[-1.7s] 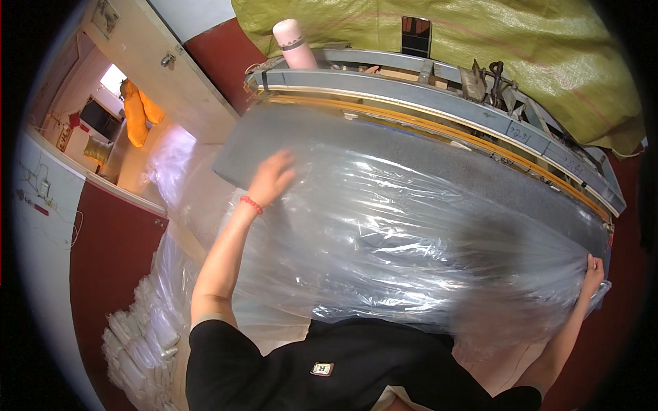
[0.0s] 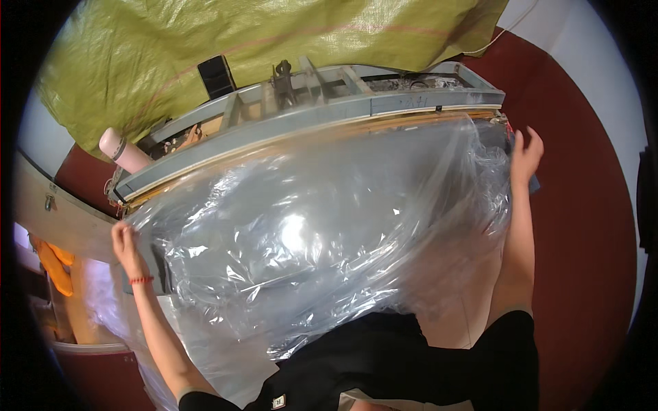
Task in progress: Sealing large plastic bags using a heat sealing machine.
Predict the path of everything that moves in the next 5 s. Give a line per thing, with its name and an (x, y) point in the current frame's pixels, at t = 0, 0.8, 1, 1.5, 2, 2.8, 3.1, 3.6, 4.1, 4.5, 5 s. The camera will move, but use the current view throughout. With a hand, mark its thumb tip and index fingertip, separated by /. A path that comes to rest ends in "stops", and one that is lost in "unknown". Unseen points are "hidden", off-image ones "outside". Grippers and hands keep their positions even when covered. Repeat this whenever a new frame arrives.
large clear plastic bag film: (319, 236) (326, 275) (280, 281) (268, 307) (273, 297) (239, 294) (286, 276) (341, 238) (367, 231) (381, 236) (294, 292)
left hand: (126, 226)/(128, 226) (145, 291)/(147, 287) (95, 279)/(91, 271) (227, 220)/(227, 222) (247, 301)/(256, 302) (47, 263)/(41, 263) (137, 273)/(127, 269) (143, 223)/(135, 219) (478, 279)/(484, 253) (444, 338)/(460, 332) (91, 338)/(83, 324)
right hand: (512, 128)/(522, 125) (432, 92)/(429, 99) (343, 122)/(349, 131) (253, 197)/(257, 191) (343, 142)/(334, 137) (535, 163)/(534, 168) (513, 152)/(514, 157) (502, 146)/(504, 150) (502, 146)/(499, 154) (501, 145)/(500, 151) (509, 146)/(509, 146)

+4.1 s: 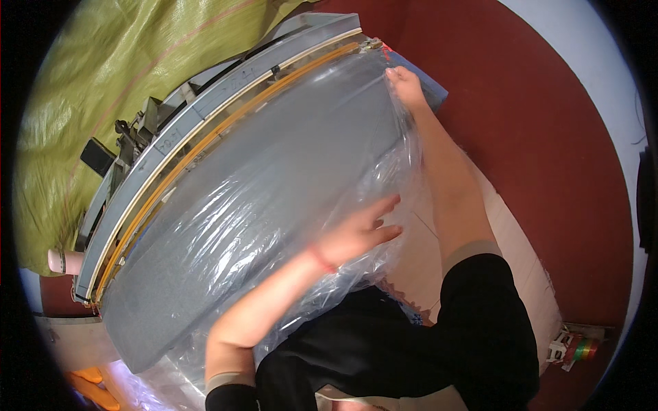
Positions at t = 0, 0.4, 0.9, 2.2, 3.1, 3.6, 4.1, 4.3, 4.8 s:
large clear plastic bag film: (283, 221) (271, 229) (210, 314) (244, 268) (231, 257) (228, 235) (230, 244) (223, 251) (200, 313)
left hand: (396, 230)/(396, 197) (359, 320)/(380, 307) outside/(115, 410) (129, 275)/(129, 280) (107, 277)/(109, 275) (107, 270)/(111, 273) (107, 278)/(106, 279) (111, 289)/(109, 286) (126, 336)/(119, 331)
right hand: (386, 72)/(388, 81) (385, 71)/(388, 78) (401, 68)/(403, 68) (406, 66)/(407, 73) (417, 52)/(413, 47) (337, 53)/(341, 57) (340, 51)/(339, 56) (357, 57)/(358, 57) (138, 275)/(120, 254)

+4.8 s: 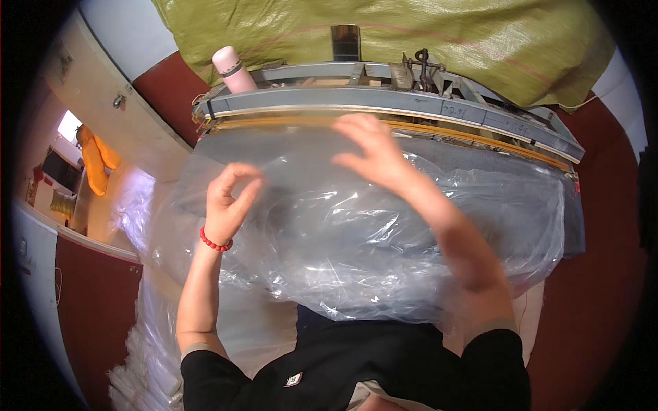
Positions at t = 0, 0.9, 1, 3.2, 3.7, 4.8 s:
large clear plastic bag film: (370, 241) (394, 275) (395, 293) (450, 242) (421, 250) (358, 232)
left hand: (256, 184)/(255, 174) (217, 220)/(221, 210) (240, 248)/(247, 226) (268, 159)/(267, 162) (365, 274)/(369, 264) (240, 202)/(244, 175)
right hand: (337, 160)/(340, 129) (601, 240)/(603, 247) (602, 242)/(604, 248) (580, 219)/(582, 227) stops

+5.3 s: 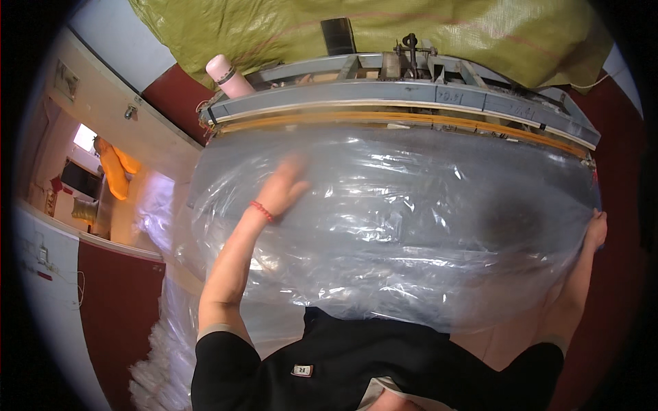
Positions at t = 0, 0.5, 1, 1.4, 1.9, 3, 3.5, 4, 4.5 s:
large clear plastic bag film: (380, 231) (397, 234) (419, 214) (414, 203) (405, 213) (398, 261) (394, 237) (440, 233) (455, 229)
left hand: (304, 184)/(303, 163) (306, 147)/(302, 144) (250, 127)/(253, 131) (250, 124)/(250, 129) (248, 130)/(250, 130) (266, 275)/(272, 275) (201, 155)/(197, 148) (230, 135)/(225, 134) (543, 292)/(554, 266)
right hand: (597, 210)/(599, 217) (612, 224)/(609, 226) (583, 163)/(582, 167) (578, 152)/(577, 157) (580, 155)/(577, 159) (582, 195)/(582, 194) (605, 225)/(604, 229) (600, 224)/(601, 226) (598, 221)/(598, 223)

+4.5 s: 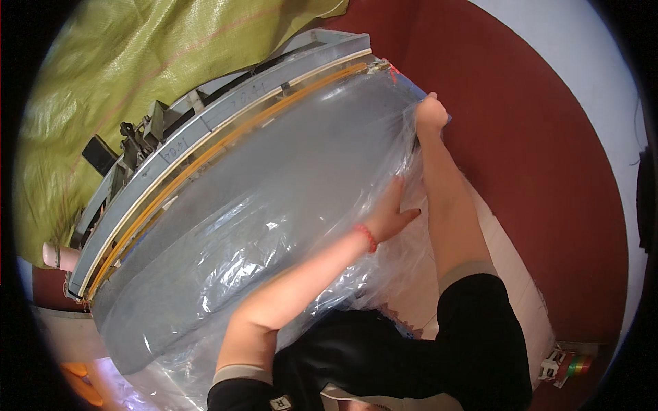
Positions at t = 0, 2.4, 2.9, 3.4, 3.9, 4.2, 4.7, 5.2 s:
large clear plastic bag film: (288, 231) (216, 294) (247, 294) (238, 299) (243, 295) (240, 292) (237, 273) (234, 234)
left hand: (414, 212)/(405, 182) (124, 400)/(111, 351) (149, 360)/(154, 365) (147, 326)/(133, 318) (125, 306)/(123, 307) (124, 307)/(121, 310) (112, 300)/(112, 303) (93, 291)/(96, 292)
right hand: (429, 102)/(432, 103) (431, 96)/(436, 96) (430, 95)/(435, 94) (431, 94)/(437, 94) (440, 92)/(440, 93) (457, 95)/(455, 94) (449, 74)/(446, 76) (382, 66)/(384, 70)

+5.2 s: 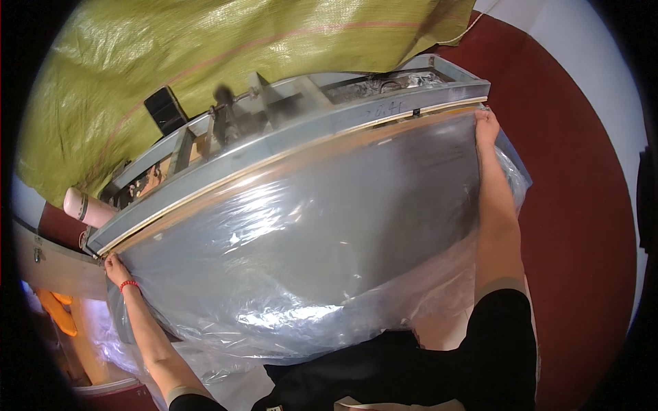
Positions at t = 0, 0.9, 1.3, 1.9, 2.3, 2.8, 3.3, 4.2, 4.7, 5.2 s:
large clear plastic bag film: (308, 247) (297, 268) (276, 321) (246, 374) (261, 361) (246, 339) (280, 302) (355, 270) (290, 354) (287, 299)
left hand: (111, 252)/(114, 254) (108, 268)/(116, 281) (153, 286)/(160, 290) (183, 330)/(177, 331) (219, 344)/(220, 342) (96, 328)/(92, 324) (117, 297)/(106, 295) (459, 334)/(469, 330) unknown
right hand: (479, 110)/(480, 114) (480, 112)/(484, 110) (514, 130)/(518, 122) (199, 327)/(191, 316) (240, 261)/(234, 261) (516, 140)/(515, 139) (507, 148)/(512, 150) (501, 149)/(503, 152) stops

